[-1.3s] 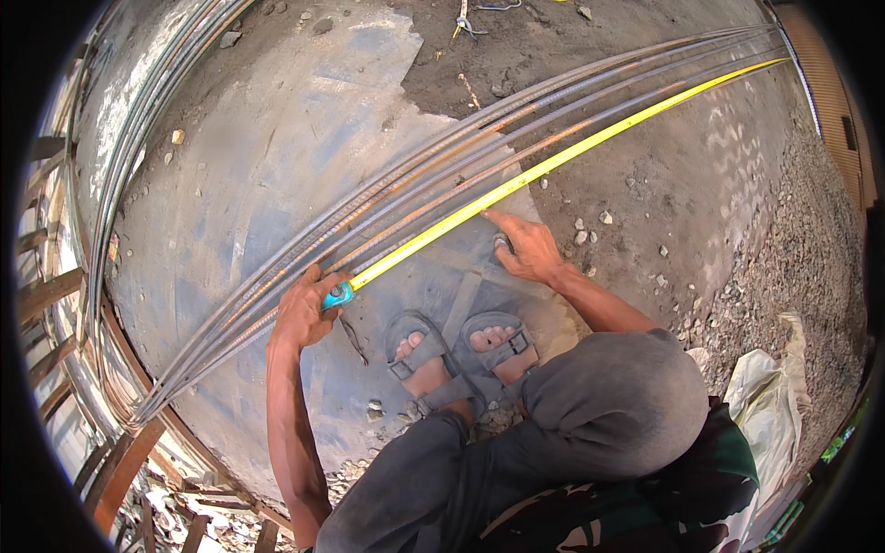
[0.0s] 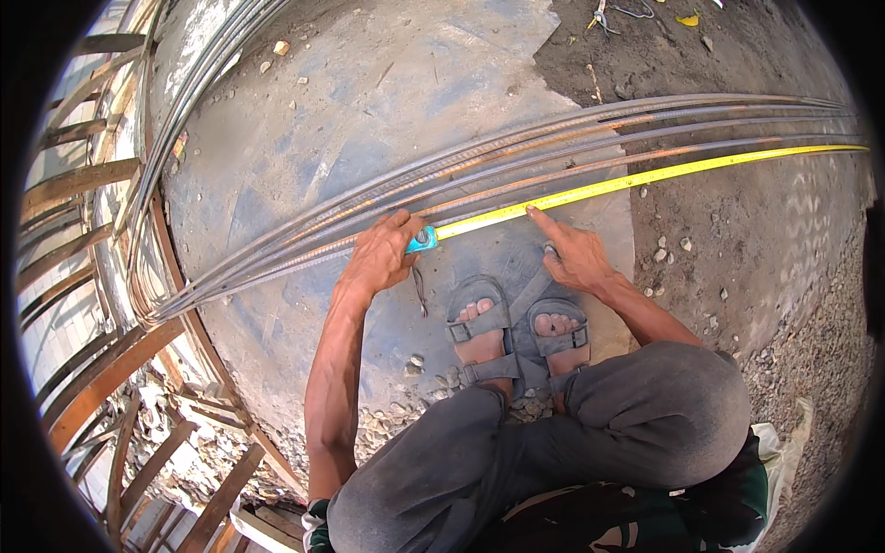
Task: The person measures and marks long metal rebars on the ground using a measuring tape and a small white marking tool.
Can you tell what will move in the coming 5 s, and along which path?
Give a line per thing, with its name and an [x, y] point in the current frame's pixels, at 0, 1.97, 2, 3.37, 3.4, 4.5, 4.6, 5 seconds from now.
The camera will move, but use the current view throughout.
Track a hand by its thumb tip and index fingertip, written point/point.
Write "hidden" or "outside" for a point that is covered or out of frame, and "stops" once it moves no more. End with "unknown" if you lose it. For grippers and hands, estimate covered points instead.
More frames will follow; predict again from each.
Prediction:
turquoise tape measure with yellow blade: [422, 241] [312, 274] [311, 273] [275, 286] stops
left hand: [412, 257]/[421, 230] [307, 284]/[309, 263] [305, 285]/[307, 264] [272, 295]/[269, 277] stops
right hand: [551, 255]/[534, 208] [558, 246]/[537, 202] [559, 247]/[537, 202] [564, 242]/[543, 199] stops

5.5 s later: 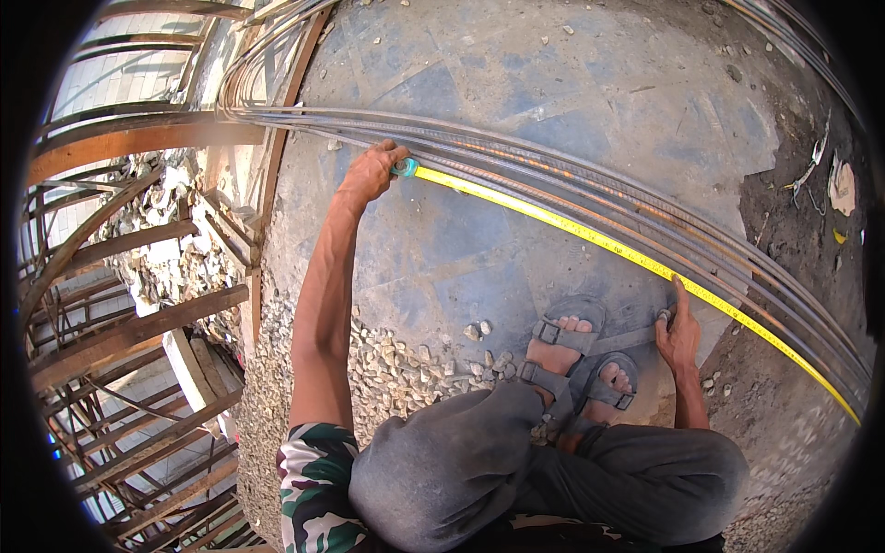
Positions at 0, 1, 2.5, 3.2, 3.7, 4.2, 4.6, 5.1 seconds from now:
turquoise tape measure with yellow blade: [405, 167] [406, 170] [391, 164] [387, 161] [390, 164] stops
small white marking chalk: [661, 317] [661, 316] [687, 330] [696, 331] [698, 329] [677, 319] [667, 316] [667, 316]
left hand: [391, 175]/[405, 156] [392, 176]/[405, 158] [375, 172]/[399, 154] [374, 171]/[396, 154] [376, 172]/[400, 155] [378, 173]/[399, 153] stops
right hand: [665, 319]/[681, 277] [665, 318]/[679, 277] [684, 331]/[711, 299] [693, 333]/[722, 309] [695, 332]/[721, 305] [673, 324]/[696, 289] [665, 321]/[685, 283] [664, 321]/[685, 282]

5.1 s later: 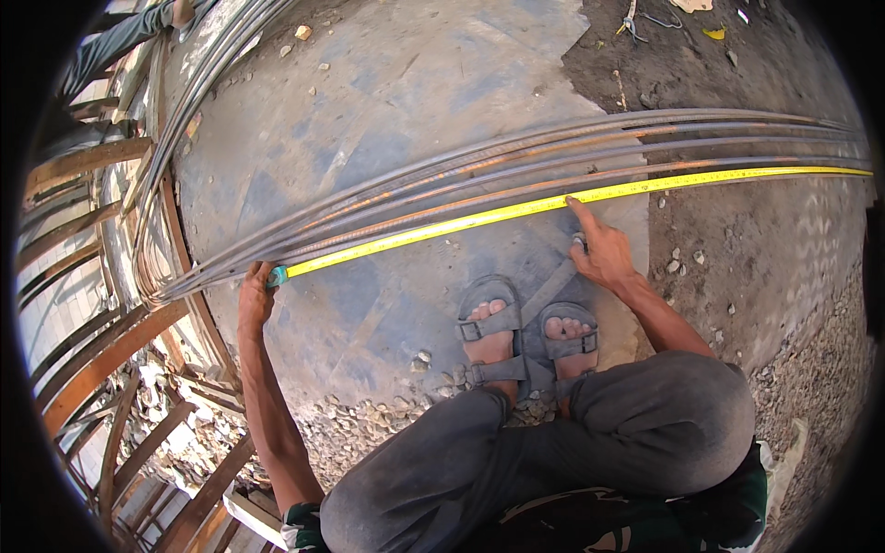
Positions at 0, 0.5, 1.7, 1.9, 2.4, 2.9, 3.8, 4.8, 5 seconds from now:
small white marking chalk: [577, 241] [578, 240] [579, 242] [578, 241] [550, 245] hidden hidden hidden hidden
right hand: [579, 246]/[573, 198] [581, 243]/[573, 197] [582, 243]/[578, 195] [581, 243]/[575, 197] [554, 250]/[527, 205] [553, 251]/[525, 205] [577, 233]/[521, 205] [474, 242]/[417, 234] [469, 246]/[418, 231]

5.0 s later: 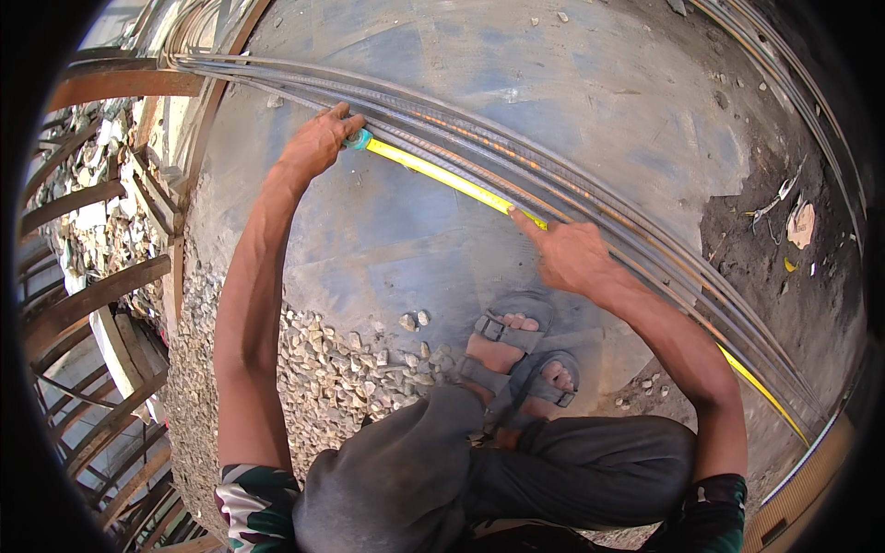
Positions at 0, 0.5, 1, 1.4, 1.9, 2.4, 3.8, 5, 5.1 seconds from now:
turquoise tape measure with yellow blade: [358, 138] [362, 139] [364, 140] [365, 139] [363, 139] [351, 134] [315, 131] [310, 124] [307, 124]
left hand: [340, 141]/[359, 123] [342, 137]/[360, 121] [342, 132]/[363, 123] [342, 133]/[362, 119] [344, 138]/[356, 122] [333, 136]/[343, 120] [297, 131]/[314, 110] [293, 123]/[322, 99] [288, 123]/[316, 99]
right hand: [553, 263]/[519, 214] [544, 248]/[513, 204] [516, 223]/[477, 184] [508, 219]/[472, 183] [464, 201]/[441, 179] [470, 193]/[442, 170] [596, 344]/[600, 332] [673, 341]/[677, 335] [672, 340]/[674, 337]

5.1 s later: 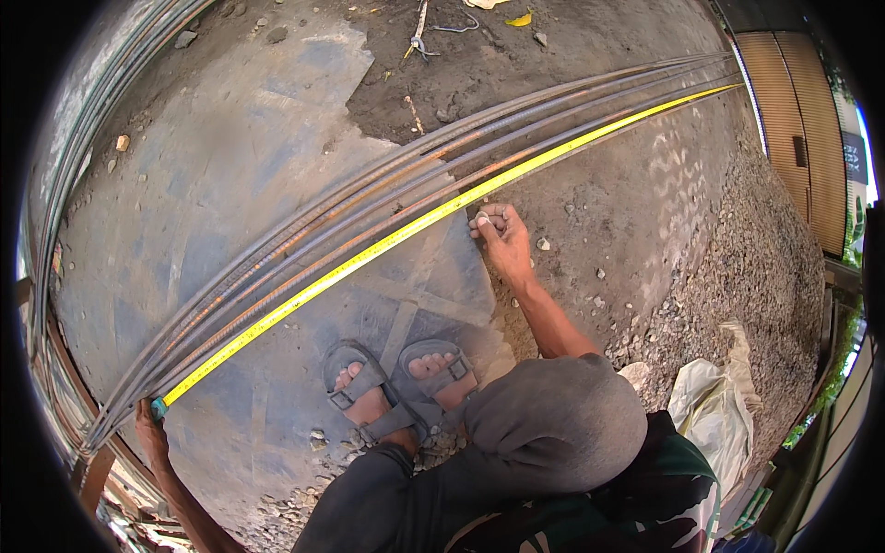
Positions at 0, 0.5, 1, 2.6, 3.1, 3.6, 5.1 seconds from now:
small white marking chalk: [483, 218] [472, 229] [459, 237] [458, 230] [468, 224] [515, 192] [558, 161]
right hand: [482, 219]/[484, 212] [472, 230]/[471, 225] [457, 238]/[465, 234] [456, 231]/[466, 230] [467, 225]/[467, 227] [514, 189]/[507, 200] [559, 161]/[561, 159]

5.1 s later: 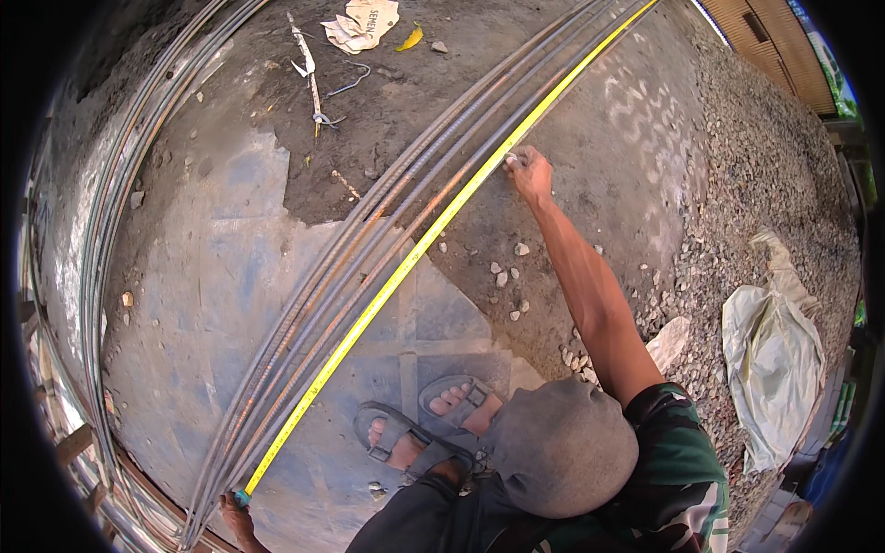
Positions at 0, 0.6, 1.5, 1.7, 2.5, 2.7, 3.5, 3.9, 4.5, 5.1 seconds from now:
turquoise tape measure with yellow blade: [242, 498] [240, 498] [264, 471] [265, 470] [287, 421] [313, 369] [419, 217] [444, 181] [455, 179] [455, 182]
small white marking chalk: [510, 158] [507, 161] [504, 159] [497, 157] [493, 160] [495, 162] [500, 170] [500, 171] [502, 169] [508, 177]
left hand: [243, 507]/[233, 497] [243, 505]/[233, 495] [268, 480]/[255, 467] [272, 477]/[262, 464] [298, 434]/[278, 419] [323, 384]/[303, 367] [423, 227]/[404, 214] [447, 190]/[430, 177] [462, 189]/[448, 169] [476, 206]/[447, 171]
right hand: [510, 158]/[512, 154] [509, 160]/[516, 156] [506, 163]/[508, 157] [506, 166]/[503, 159] [501, 167]/[499, 161] [499, 169]/[497, 163] [504, 173]/[505, 169] [507, 176]/[508, 171] [506, 172]/[506, 166] [513, 182]/[509, 174]

